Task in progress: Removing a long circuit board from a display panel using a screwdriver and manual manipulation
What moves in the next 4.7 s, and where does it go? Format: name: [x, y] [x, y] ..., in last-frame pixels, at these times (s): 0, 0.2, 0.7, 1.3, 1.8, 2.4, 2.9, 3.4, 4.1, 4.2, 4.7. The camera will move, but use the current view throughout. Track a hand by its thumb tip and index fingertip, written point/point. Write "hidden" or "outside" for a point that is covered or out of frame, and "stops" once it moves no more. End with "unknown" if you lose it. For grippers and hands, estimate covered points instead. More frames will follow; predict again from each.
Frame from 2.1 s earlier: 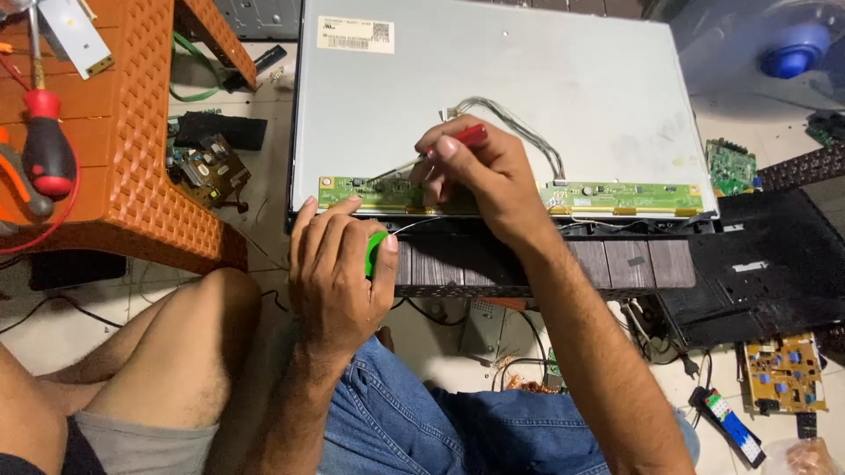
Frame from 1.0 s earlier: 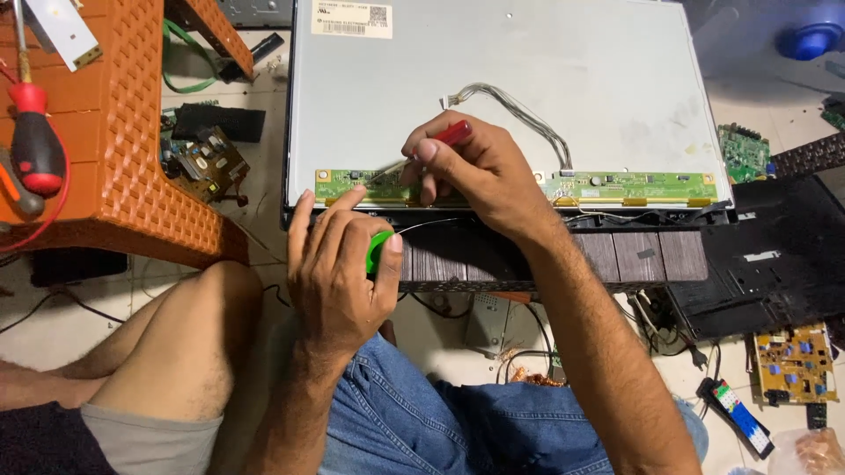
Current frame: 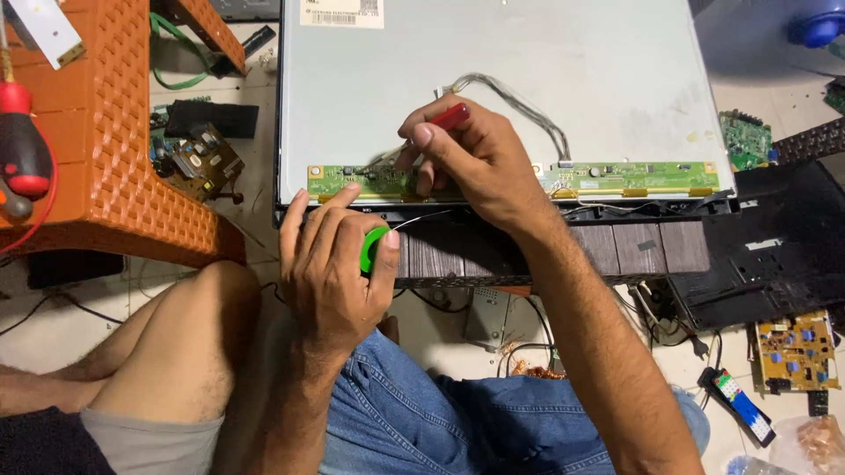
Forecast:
small red-handled screwdriver: [415, 140] [417, 139] [437, 132] [435, 129] [438, 128] [434, 129] [428, 132] [427, 133] [434, 129] stops
right hand: [416, 129]/[405, 135] [416, 128]/[405, 134] [437, 112]/[427, 130] [437, 109]/[430, 126] [443, 105]/[431, 121] [438, 109]/[429, 124] [433, 116]/[418, 130] [428, 116]/[420, 129] [435, 109]/[426, 126] stops

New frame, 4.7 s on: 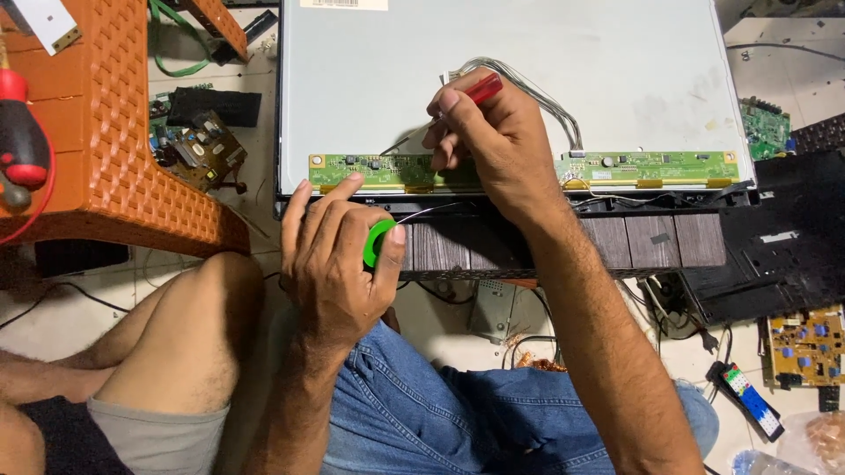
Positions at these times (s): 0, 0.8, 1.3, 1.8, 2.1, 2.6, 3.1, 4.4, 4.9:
small red-handled screwdriver: [442, 115] [528, 141] [665, 236] [782, 204] [802, 203] [807, 200] [822, 198] [825, 196] [817, 196]
right hand: [444, 95]/[437, 111] [544, 138]/[522, 121] [670, 226]/[670, 209] [773, 198]/[779, 197] [823, 190]/[814, 203] outside/[819, 195] outside/[833, 199] outside/[838, 198] outside/[835, 199]

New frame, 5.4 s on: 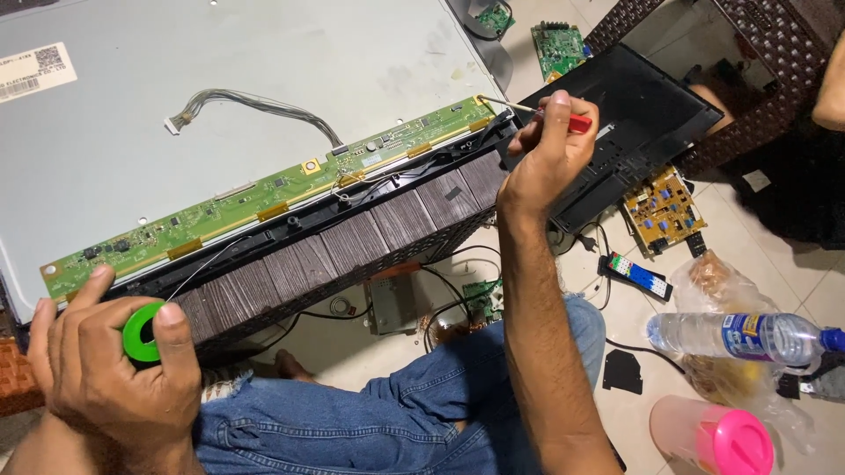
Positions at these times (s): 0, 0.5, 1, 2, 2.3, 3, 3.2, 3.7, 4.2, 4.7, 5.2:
small red-handled screwdriver: [540, 113] [534, 116] [519, 115] [462, 133] [463, 132] [470, 122] [428, 165] [383, 157] stops
left hand: [166, 305]/[148, 310] [168, 306]/[147, 311] [162, 306]/[146, 309] [150, 309]/[146, 313] [148, 312]/[150, 317] [147, 315]/[152, 311] [155, 308]/[153, 312] [156, 308]/[156, 312] [160, 309]/[160, 315] [156, 315]/[155, 316] [159, 317]/[162, 319]
right hand: [563, 99]/[556, 109] [560, 105]/[546, 111] [543, 102]/[534, 109] [466, 119]/[461, 130] [471, 120]/[465, 125] [468, 122]/[478, 120] [405, 155]/[410, 150] [381, 144]/[380, 145] [369, 146]/[374, 154] [372, 144]/[376, 153] [376, 146]/[379, 155]

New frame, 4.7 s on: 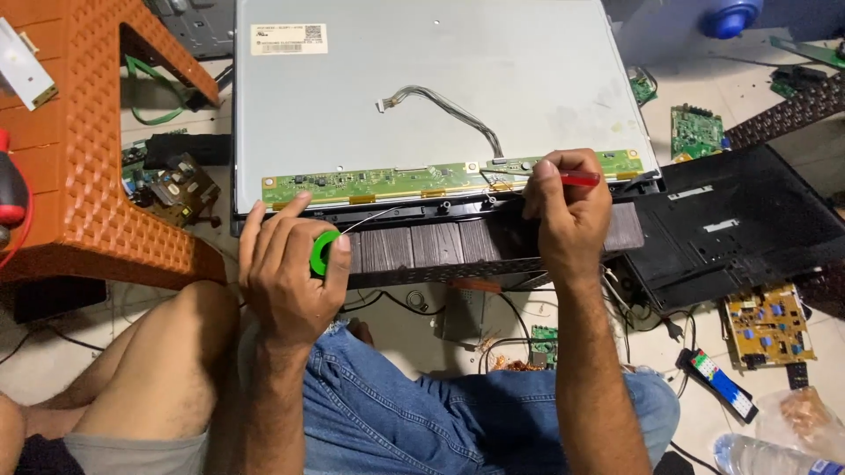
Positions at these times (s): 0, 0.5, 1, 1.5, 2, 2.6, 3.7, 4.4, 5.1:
small red-handled screwdriver: [544, 177] [548, 179] [548, 177] [549, 175] [542, 182] [541, 183] [570, 192] [457, 370] [491, 392]
green spool of solder wire: [323, 252] [327, 256] [327, 255] [302, 259] [185, 217] [220, 191] [214, 247] [402, 407] [440, 451]
left hand: [344, 236]/[335, 238] [345, 238]/[338, 243] [346, 238]/[339, 243] [317, 243]/[324, 248] [191, 194]/[188, 183] [258, 201]/[258, 177] [256, 226]/[245, 203] [435, 396]/[438, 389] [467, 442]/[470, 441]
right hand: [545, 160]/[541, 169] [548, 163]/[543, 171] [549, 161]/[545, 169] [550, 159]/[546, 168] [543, 167]/[540, 172] [539, 172]/[541, 176] [570, 181]/[562, 173] [450, 383]/[451, 377] [493, 386]/[494, 387]

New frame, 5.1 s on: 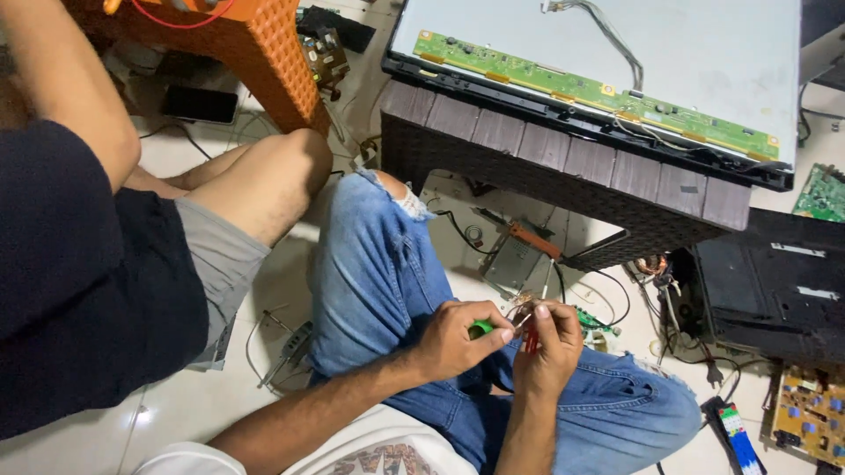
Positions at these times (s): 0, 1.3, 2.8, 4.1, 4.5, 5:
small red-handled screwdriver: [537, 314] [556, 355] [571, 337] [581, 319] [586, 321] [603, 321]
green spool of solder wire: [481, 329] [476, 340] [486, 315] [482, 294] stops
left hand: [510, 330]/[509, 333] [508, 349]/[507, 349] [511, 325]/[503, 332] [507, 294]/[505, 300] [507, 289]/[506, 295] [509, 297]/[503, 305]
right hand: [542, 309]/[543, 312] [569, 342]/[561, 342] [592, 324]/[580, 331] [585, 316]/[582, 318] [576, 321]/[577, 317] [593, 326]/[606, 327]

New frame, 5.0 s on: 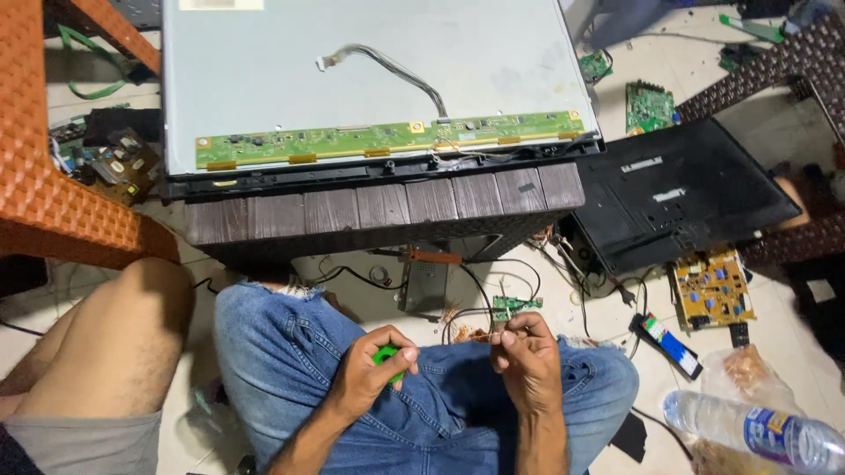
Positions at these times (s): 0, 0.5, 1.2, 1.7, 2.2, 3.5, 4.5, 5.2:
small red-handled screwdriver: [510, 326] [481, 286] [474, 333] [491, 333] [502, 323] [441, 260] [480, 343] [453, 341]
green spool of solder wire: [388, 362] [349, 333] [339, 297] [336, 321] [351, 300] [436, 361] [421, 324] [408, 334]
left hand: [416, 353]/[415, 360] [358, 303]/[365, 297] [320, 296]/[350, 273] [327, 295]/[349, 276] [339, 313]/[357, 271] [443, 390]/[420, 318] [429, 343]/[423, 307] [430, 350]/[412, 337]
right hand: [503, 335]/[514, 330] [471, 308]/[468, 296] [478, 339]/[476, 330] [493, 336]/[492, 328] [505, 339]/[504, 327] [433, 262]/[442, 254] [466, 357]/[473, 365] [447, 361]/[452, 365]

